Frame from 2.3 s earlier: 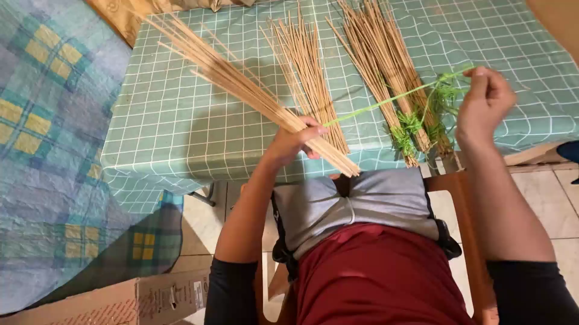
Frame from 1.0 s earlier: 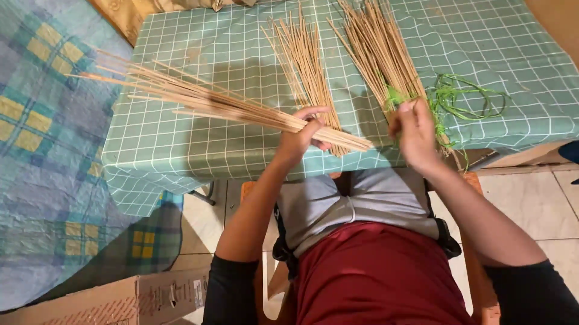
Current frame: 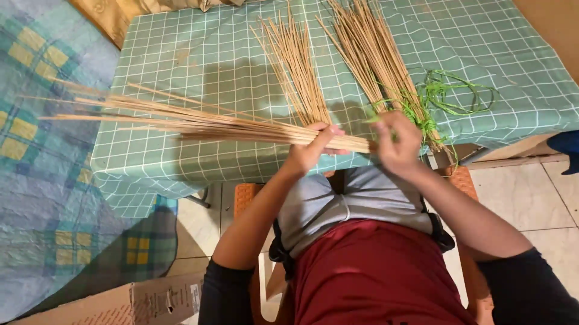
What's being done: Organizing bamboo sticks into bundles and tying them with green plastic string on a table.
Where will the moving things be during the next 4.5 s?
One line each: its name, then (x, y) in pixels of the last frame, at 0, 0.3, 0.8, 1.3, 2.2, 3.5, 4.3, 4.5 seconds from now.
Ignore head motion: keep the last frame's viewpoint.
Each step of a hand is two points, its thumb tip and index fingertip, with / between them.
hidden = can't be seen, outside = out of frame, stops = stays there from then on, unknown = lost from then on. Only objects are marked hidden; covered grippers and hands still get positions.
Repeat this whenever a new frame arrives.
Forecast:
bundle of bamboo sticks: (226, 127) (226, 127) (231, 127) (238, 129) (255, 116) (223, 125) (251, 138) (248, 138)
green plastic string: (382, 122) (389, 95) (380, 96) (398, 110) (372, 121) (352, 115) (344, 120) (337, 120)
left hand: (336, 125)/(340, 131) (329, 124)/(331, 131) (330, 123)/(334, 130) (333, 124)/(338, 131) (352, 141)/(354, 149) (309, 109)/(314, 109) (330, 119)/(336, 123) (326, 117)/(333, 122)
right hand: (380, 120)/(373, 127) (398, 101)/(384, 94) (380, 113)/(387, 86) (371, 109)/(374, 107) (363, 143)/(362, 105) (380, 125)/(371, 126) (353, 134)/(348, 135) (348, 140)/(341, 142)

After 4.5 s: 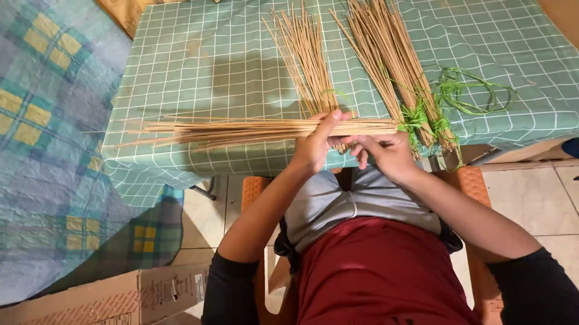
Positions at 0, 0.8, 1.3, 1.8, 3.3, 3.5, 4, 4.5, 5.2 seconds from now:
bundle of bamboo sticks: (258, 131) (231, 120) (245, 115) (245, 102) (241, 117) (262, 105) (226, 114) (250, 96) (244, 131)
green plastic string: (348, 116) (334, 120) (350, 137) (358, 148) (349, 139) (354, 160) (334, 121) (355, 157) (342, 115)
left hand: (338, 112)/(345, 117) (325, 106)/(329, 110) (335, 114)/(341, 120) (349, 133)/(352, 138) (340, 126)/(346, 133) (350, 143)/(352, 151) (322, 103)/(327, 109) (347, 143)/(354, 146) (316, 102)/(333, 109)
right hand: (358, 136)/(352, 138) (370, 159)/(359, 162) (353, 156)/(340, 153) (388, 119)/(390, 119) (376, 137)/(377, 139) (377, 137)/(372, 138) (374, 166)/(363, 161) (404, 120)/(403, 119) (352, 157)/(344, 155)

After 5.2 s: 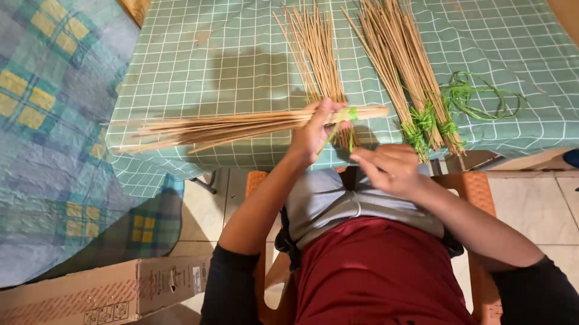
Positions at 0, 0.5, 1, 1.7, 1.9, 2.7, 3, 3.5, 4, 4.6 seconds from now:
bundle of bamboo sticks: (252, 125) (268, 108) (241, 112) (250, 113) (261, 106) (244, 113) (251, 120) (262, 123) (258, 128) (255, 125)
green plastic string: (352, 114) (365, 145) (359, 132) (362, 130) (369, 150) (367, 132) (371, 134) (372, 133) (372, 136) (371, 140)
left hand: (327, 99)/(342, 107) (345, 122)/(349, 140) (333, 105)/(357, 118) (330, 110)/(351, 126) (353, 132)/(358, 143) (359, 140)/(356, 127) (364, 144)/(362, 131) (363, 139)/(358, 128) (366, 145)/(358, 138) (366, 146)/(354, 131)
right hand: (360, 157)/(353, 154) (371, 140)/(371, 138) (361, 155)/(356, 152) (385, 146)/(379, 146) (390, 135)/(388, 132) (374, 153)/(369, 154) (377, 151)/(373, 150) (380, 142)/(390, 146) (385, 140)/(377, 140) (383, 142)/(377, 147)

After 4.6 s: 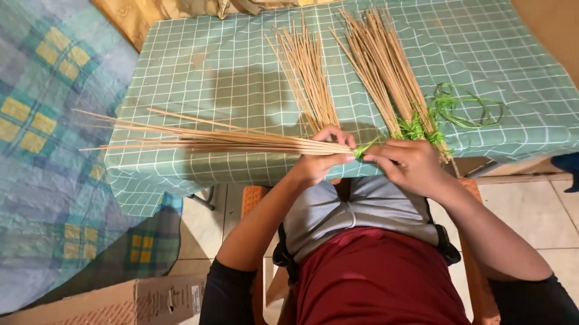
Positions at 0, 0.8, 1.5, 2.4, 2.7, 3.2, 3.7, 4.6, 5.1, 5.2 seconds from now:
bundle of bamboo sticks: (249, 142) (256, 130) (242, 125) (251, 130) (247, 131) (251, 141) (240, 134) (243, 139) (248, 149) (247, 150)
green plastic string: (360, 152) (364, 166) (355, 159) (352, 152) (345, 141) (347, 137) (354, 149) (363, 153) stops
left hand: (356, 157)/(344, 144) (357, 168)/(350, 158) (347, 161)/(346, 153) (340, 155)/(334, 151) (335, 141)/(329, 136) (333, 138)/(326, 133) (345, 152)/(343, 145) (354, 160)/(354, 156) (356, 161)/(357, 140) (349, 162)/(349, 148)
right hand: (371, 154)/(366, 158) (371, 155)/(369, 154) (372, 144)/(373, 144) (366, 170)/(365, 159) (365, 154)/(361, 156) (352, 162)/(350, 164) (368, 144)/(366, 145) (369, 138)/(367, 141) stops

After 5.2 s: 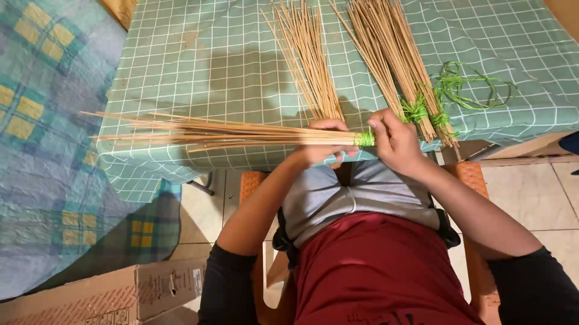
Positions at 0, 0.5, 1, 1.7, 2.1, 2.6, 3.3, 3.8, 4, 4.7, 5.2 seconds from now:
bundle of bamboo sticks: (244, 135) (229, 102) (231, 107) (237, 112) (236, 102) (237, 105) (227, 107) (230, 107) (228, 106) (217, 118) (213, 104)
green plastic string: (365, 139) (367, 135) (369, 135) (361, 136) (355, 133) (354, 131) (359, 137) stops
left hand: (350, 146)/(350, 132) (358, 140)/(355, 130) (357, 139)/(350, 147) (356, 125)/(356, 111) (347, 121)/(334, 111) (351, 119)/(346, 114) (360, 129)/(363, 122) (354, 122)/(354, 122) (349, 119)/(350, 121) (362, 129)/(363, 132) (354, 120)/(354, 123)
right hand: (374, 121)/(370, 126) (380, 114)/(372, 120) (382, 114)/(375, 120) (370, 121)/(366, 125) (365, 128)/(364, 123) (362, 132)/(367, 125) (363, 130)/(365, 122) (360, 140)/(355, 134) (364, 139)/(352, 130) (363, 131)/(359, 115) (365, 131)/(359, 114)

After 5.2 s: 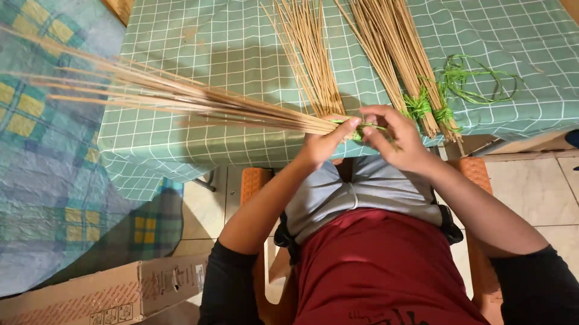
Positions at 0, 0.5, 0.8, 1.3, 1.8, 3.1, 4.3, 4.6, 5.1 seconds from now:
bundle of bamboo sticks: (213, 101) (222, 98) (225, 87) (256, 73) (273, 63) (409, 57) stops
green plastic string: (358, 132) (354, 126) (352, 130) (350, 141) (364, 155) (437, 112) stops
few thin bamboo sticks: hidden hidden hidden hidden hidden hidden (352, 72) (336, 72) (341, 60)
left hand: (356, 116)/(355, 119) (341, 106)/(343, 115) (339, 106)/(339, 115) (343, 115)/(340, 119) (366, 133)/(360, 126) (315, 101)/(320, 105) (328, 104)/(338, 112) (342, 109)/(351, 117) (344, 116)/(348, 115)
right hand: (367, 128)/(360, 110) (373, 119)/(369, 107) (379, 124)/(375, 107) (373, 134)/(370, 115) (350, 159)/(346, 121) (362, 135)/(359, 119) (373, 131)/(374, 133) (346, 154)/(350, 157) (342, 153)/(340, 150)

